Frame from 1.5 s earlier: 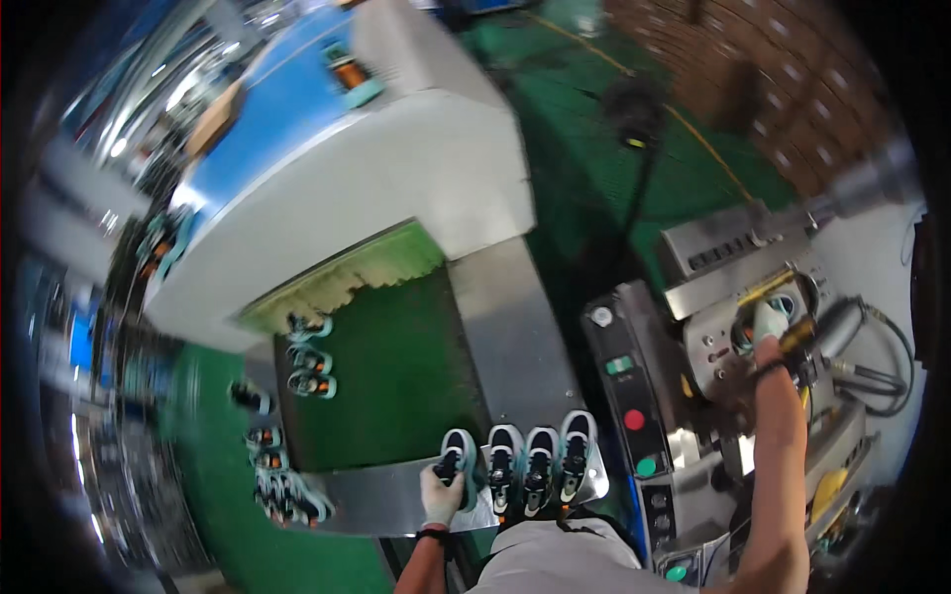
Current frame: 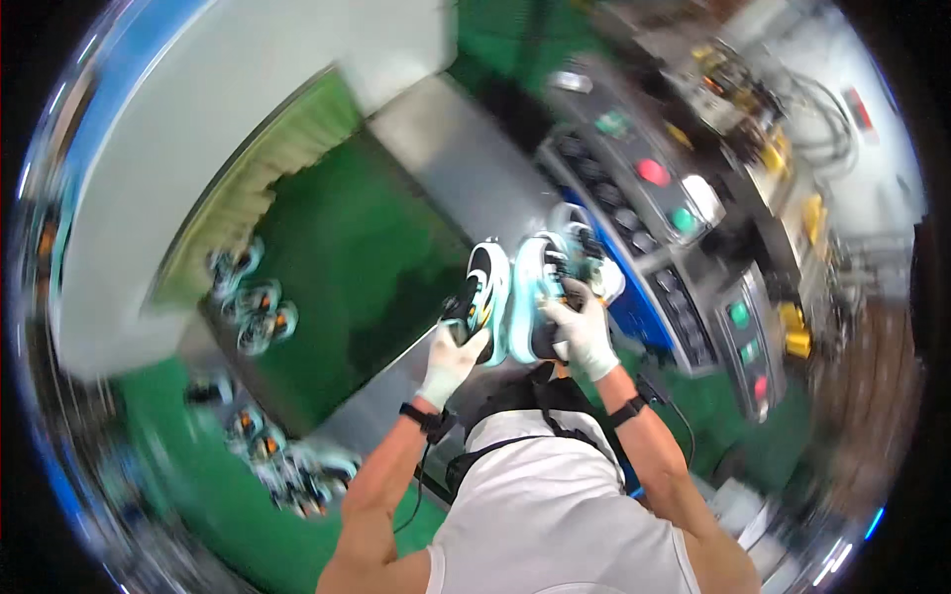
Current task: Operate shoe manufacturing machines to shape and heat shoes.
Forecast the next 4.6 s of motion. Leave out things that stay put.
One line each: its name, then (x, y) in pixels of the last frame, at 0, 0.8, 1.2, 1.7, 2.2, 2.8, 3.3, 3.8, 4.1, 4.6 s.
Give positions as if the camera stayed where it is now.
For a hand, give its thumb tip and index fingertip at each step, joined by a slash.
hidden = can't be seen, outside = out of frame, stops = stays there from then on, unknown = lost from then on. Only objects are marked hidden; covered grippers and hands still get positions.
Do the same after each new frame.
black and turquoise sneaker: (481, 301) (715, 559) (709, 574) stops
black and turquoise sneaker: (538, 297) outside outside outside stops
black and turquoise sneaker: (813, 279) (813, 279) (813, 279) (813, 279) (813, 279) (813, 279) (813, 279) (813, 279) (779, 256) (790, 288)
black and turquoise sneaker: (267, 328) (267, 328) (267, 328) (267, 328) (267, 328) (325, 327) (678, 321) (771, 397) (781, 419) (819, 304)
left hand: (484, 336)/(464, 327) (698, 551)/(717, 538) (703, 570)/(719, 560) (624, 379)/(619, 369) (341, 356)/(309, 366) (309, 325)/(309, 325) (693, 319)/(699, 309) (802, 301)/(803, 275) (776, 268)/(776, 249) (762, 277)/(758, 262)
right hand: (553, 304)/(571, 284) outside outside (673, 455)/(679, 440) (627, 380)/(637, 367) (572, 335)/(578, 309) (663, 343)/(678, 316) (753, 422)/(734, 402) (760, 433)/(751, 418) (813, 310)/(807, 317)

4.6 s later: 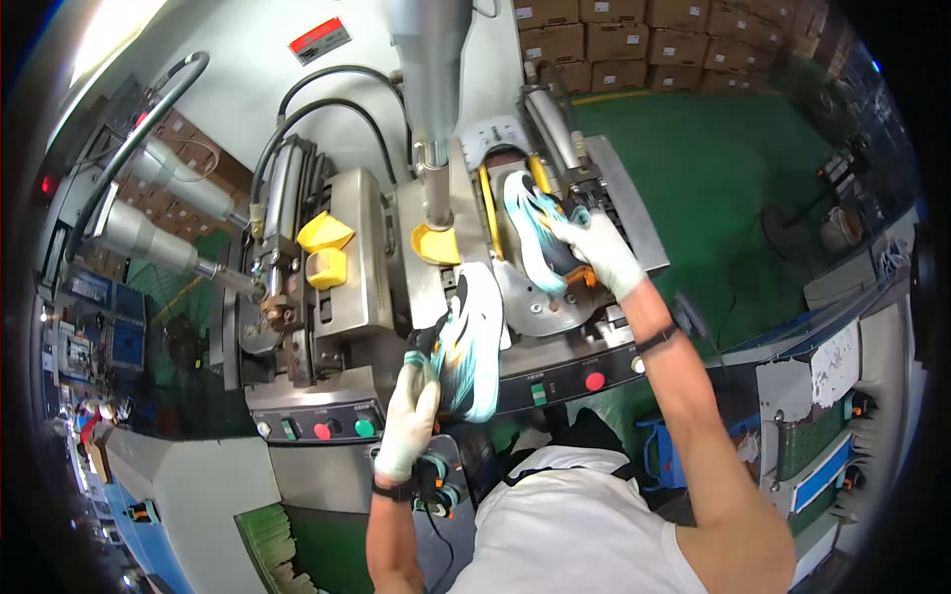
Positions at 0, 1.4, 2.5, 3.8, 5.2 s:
black and turquoise sneaker: hidden hidden (239, 325) (311, 277) (419, 554)
black and turquoise sneaker: (461, 345) (420, 516) stops
black and turquoise sneaker: (541, 230) hidden (512, 183) (512, 183) hidden
black and turquoise sneaker: hidden outside (352, 535) (424, 366) (328, 233)
left hand: (434, 385)/(428, 366) outside (326, 516)/(343, 509) (318, 294)/(299, 284) (449, 557)/(438, 565)
right hand: (554, 231)/(566, 237) (476, 432)/(472, 398) (385, 543)/(367, 503) (461, 403)/(463, 362) (313, 252)/(319, 250)

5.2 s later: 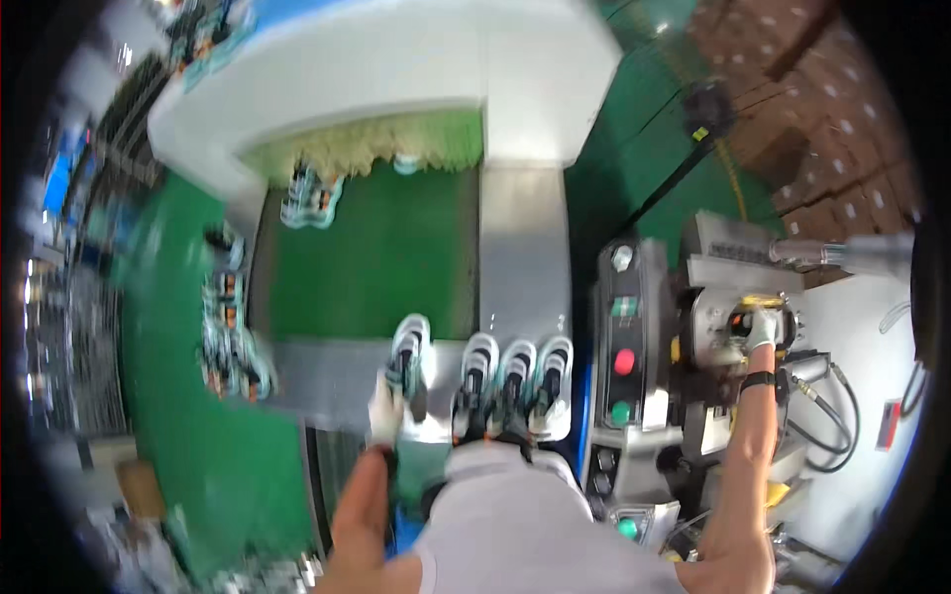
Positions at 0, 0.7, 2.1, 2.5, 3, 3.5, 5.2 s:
black and turquoise sneaker: (409, 361) (409, 358) (471, 388) outside outside outside outside
black and turquoise sneaker: (475, 386) (475, 386) (542, 451) outside outside outside outside
black and turquoise sneaker: (761, 322) (701, 293) hidden hidden hidden hidden hidden
left hand: (400, 388)/(386, 370) (414, 390)/(400, 357) (438, 376)/(455, 361) (498, 577)/(512, 575) outside outside (406, 297)/(413, 316)
right hand: (752, 304)/(749, 307) (548, 249)/(599, 217) (521, 471)/(557, 483) outside outside outside (384, 383)/(432, 349)

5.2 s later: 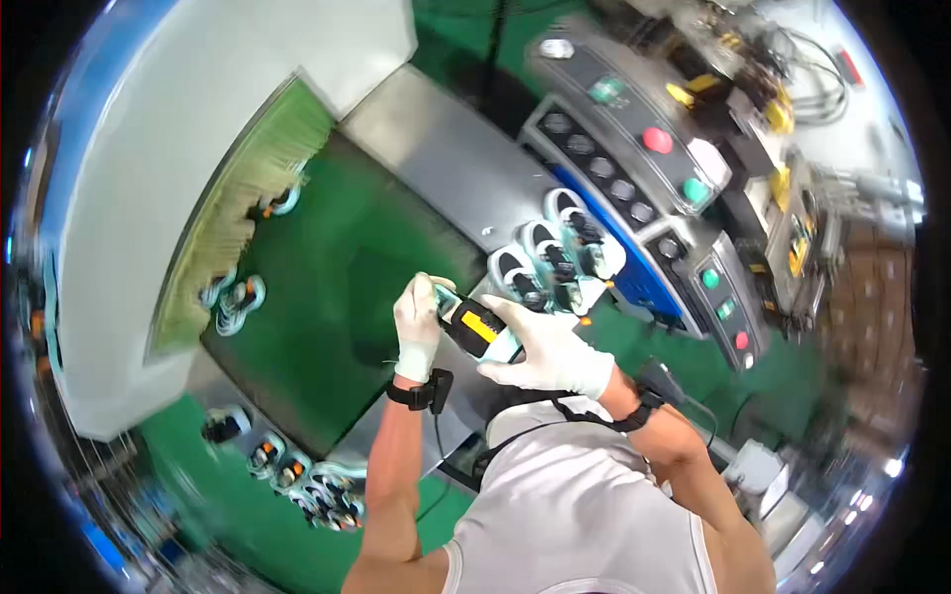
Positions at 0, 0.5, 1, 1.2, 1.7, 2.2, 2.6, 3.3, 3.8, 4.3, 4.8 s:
black and turquoise sneaker: hidden (847, 284) (791, 231) (777, 213) (740, 281) (465, 333) (503, 321) (494, 332) stops
black and turquoise sneaker: (519, 282) (519, 282) (519, 282) (519, 282) (519, 282) (519, 282) (519, 282) (541, 317) (538, 300) (519, 290) (519, 290)
black and turquoise sneaker: (475, 325) (816, 346) (795, 386) (813, 378) (797, 237) (795, 228) (819, 235) stops
black and turquoise sneaker: (279, 198) (279, 198) (279, 198) (279, 198) (279, 198) (279, 198) (279, 198) (279, 198) (279, 198) (279, 198) (317, 196)
left hand: (425, 277)/(444, 287) (782, 311)/(780, 305) (785, 239)/(780, 213) (776, 215)/(772, 195) (729, 278)/(720, 270) (483, 357)/(455, 344) (538, 328)/(513, 289) (555, 255)/(545, 264) (546, 271)/(538, 264) (405, 203)/(398, 195) (320, 202)/(300, 194)
right hand: (496, 365)/(500, 294) (751, 344)/(746, 311) (754, 410)/(750, 385) (776, 398)/(774, 378) (790, 232)/(788, 235) (783, 224)/(781, 232) (677, 291)/(703, 258) (574, 373)/(591, 314) (558, 349)/(577, 293) (664, 404)/(674, 392) (597, 265)/(618, 244)

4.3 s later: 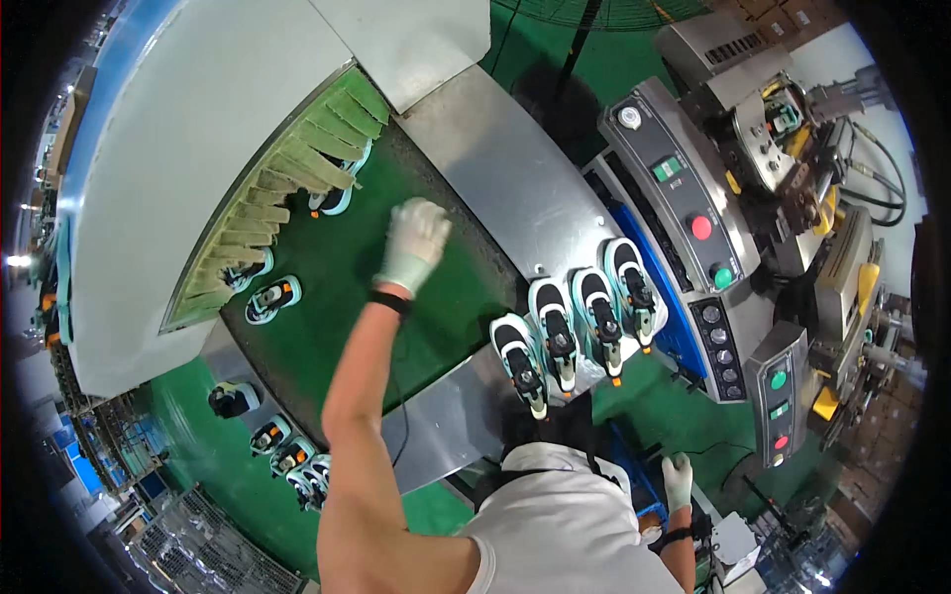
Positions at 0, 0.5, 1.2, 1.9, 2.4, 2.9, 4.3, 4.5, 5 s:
black and turquoise sneaker: (783, 114) (783, 114) (783, 114) (746, 104) (737, 136) (531, 185) stops
black and turquoise sneaker: (336, 186) (353, 196) (645, 337) (798, 374) (824, 208) (755, 123) hidden hidden hidden
black and turquoise sneaker: (273, 298) (273, 298) (273, 298) (273, 298) (273, 298) (273, 298) (273, 298) (273, 298) (290, 319)
left hand: (447, 223)/(441, 212) (357, 200)/(337, 187) (637, 357)/(651, 288) (744, 113)/(736, 84) (720, 140)/(713, 98) (529, 209)/(514, 181) (540, 386)/(519, 356) (366, 360)/(336, 358) (281, 320)/(274, 316)
right hand: (664, 460)/(676, 449) (634, 321)/(659, 299) (673, 347)/(634, 330) (794, 423)/(784, 373) (839, 230)/(823, 201) (746, 110)/(755, 119) (625, 325)/(637, 298) (642, 333)/(658, 299) (608, 375)/(630, 340)

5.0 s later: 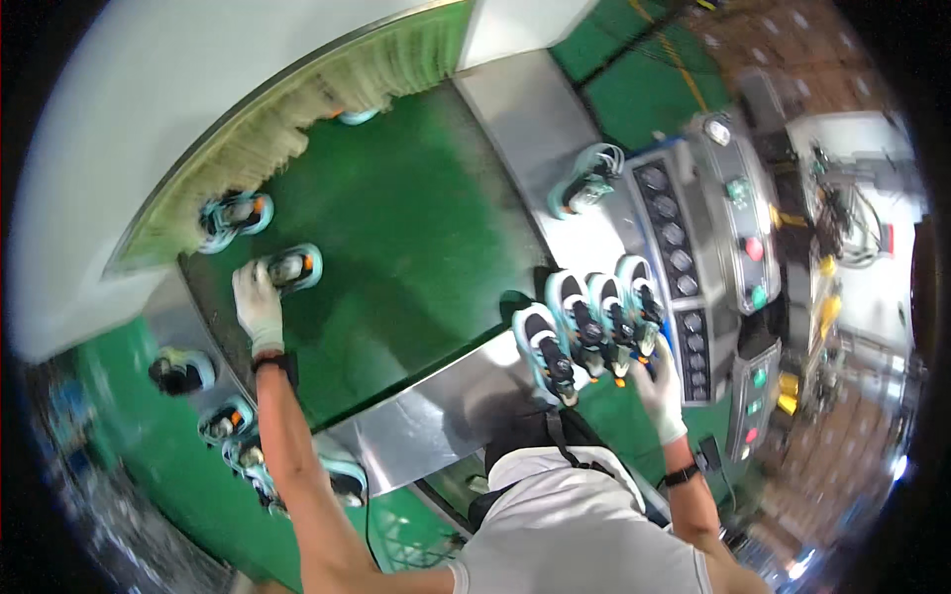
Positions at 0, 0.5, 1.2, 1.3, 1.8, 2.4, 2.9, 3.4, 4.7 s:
black and turquoise sneaker: (824, 360) (824, 360) (824, 360) (824, 360) (824, 360) (782, 325) (799, 350) (720, 376) (611, 220)
black and turquoise sneaker: (285, 270) (669, 407) (778, 455) (781, 452) (782, 453) (772, 471) (795, 447) (787, 336) (818, 368)
left hand: (271, 271)/(261, 264) (676, 375)/(685, 363) (800, 393)/(814, 378) (801, 393)/(813, 377) (812, 379)/(821, 362) (780, 336)/(781, 317) (803, 339)/(799, 341) (704, 373)/(693, 372) (553, 326)/(550, 305)
right hand: (635, 366)/(655, 336) (642, 416)/(652, 376) (765, 474)/(760, 437) (765, 471)/(762, 440) (763, 469)/(760, 442) (752, 473)/(748, 459) (769, 449)/(770, 440) (779, 317)/(773, 319) (662, 349)/(687, 314)

